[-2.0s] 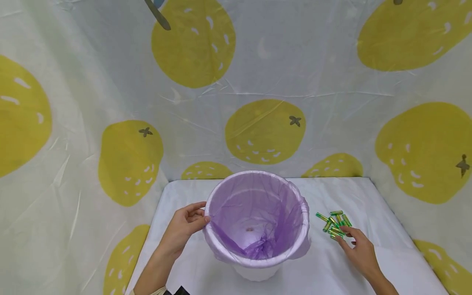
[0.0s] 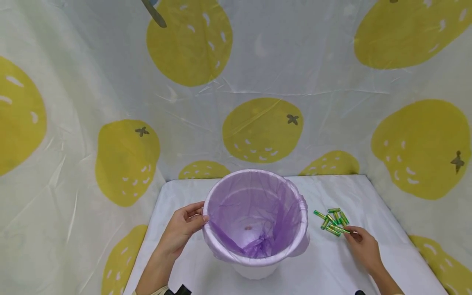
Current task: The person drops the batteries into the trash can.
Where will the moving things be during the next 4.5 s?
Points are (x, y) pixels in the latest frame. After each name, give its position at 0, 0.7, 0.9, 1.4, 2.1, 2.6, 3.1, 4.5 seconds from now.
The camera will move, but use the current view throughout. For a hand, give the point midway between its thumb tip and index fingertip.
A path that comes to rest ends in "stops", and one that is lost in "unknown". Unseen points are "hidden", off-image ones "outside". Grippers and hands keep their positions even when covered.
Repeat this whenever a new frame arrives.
green and gold battery: (342, 230) (341, 214) (337, 208) (329, 192) (293, 178) (269, 174) (245, 222) (245, 222)
right hand: (352, 233) (349, 217) (346, 211) (340, 197) (306, 184) (280, 178) (281, 176) (314, 184)

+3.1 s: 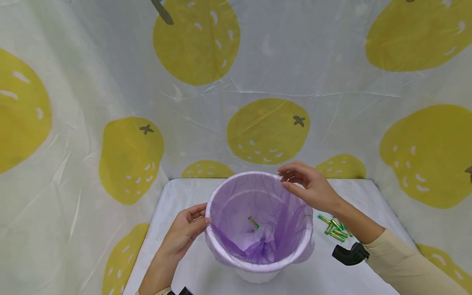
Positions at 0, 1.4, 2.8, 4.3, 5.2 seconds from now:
right hand: (286, 179) (319, 189) (338, 206) (345, 239) (343, 228)

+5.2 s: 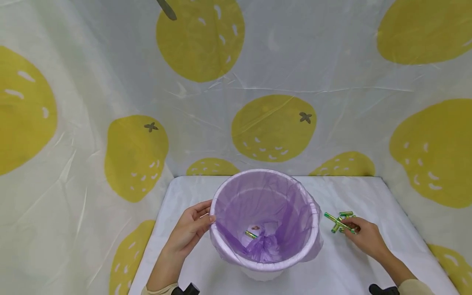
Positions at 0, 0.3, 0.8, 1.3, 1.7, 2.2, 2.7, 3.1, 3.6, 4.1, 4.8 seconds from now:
green and gold battery: (347, 228) (342, 214) (343, 208) (341, 196) (331, 187) (306, 182) (282, 182) (256, 229) stops
right hand: (349, 228) (348, 217) (349, 211) (348, 200) (337, 190) (312, 185) (288, 182) (290, 179) (304, 184) (317, 188) (329, 196)

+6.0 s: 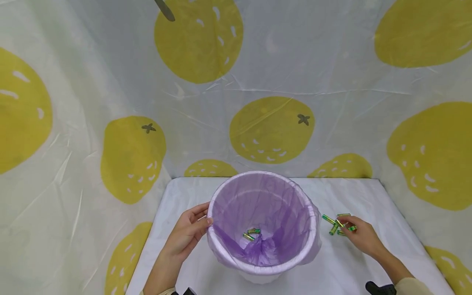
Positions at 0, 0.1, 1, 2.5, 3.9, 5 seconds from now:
green and gold battery: (343, 234) (343, 234) (346, 235) (347, 219) (331, 187) (301, 179)
right hand: (345, 226) (346, 228) (349, 237) (347, 221) (333, 190) (304, 183)

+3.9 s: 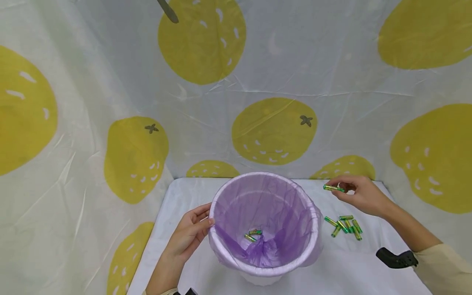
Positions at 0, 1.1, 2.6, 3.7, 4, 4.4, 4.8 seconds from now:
green and gold battery: (333, 188) (303, 181) (256, 235) stops
right hand: (336, 192) (306, 184) (298, 187) (326, 194) (334, 195) (341, 202) (346, 209)

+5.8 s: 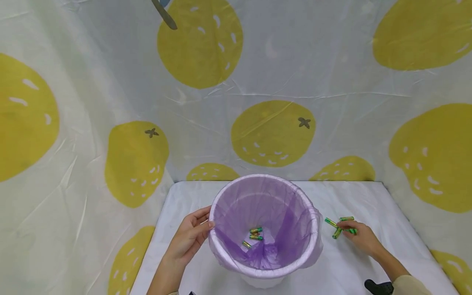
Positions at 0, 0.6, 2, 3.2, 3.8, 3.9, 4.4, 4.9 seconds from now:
green and gold battery: (337, 233) (340, 234) (344, 229) (349, 220) (347, 212) (346, 210) (340, 199) (331, 190)
right hand: (346, 230) (342, 237) (345, 232) (346, 221) (347, 214) (346, 212) (342, 202) (334, 193)

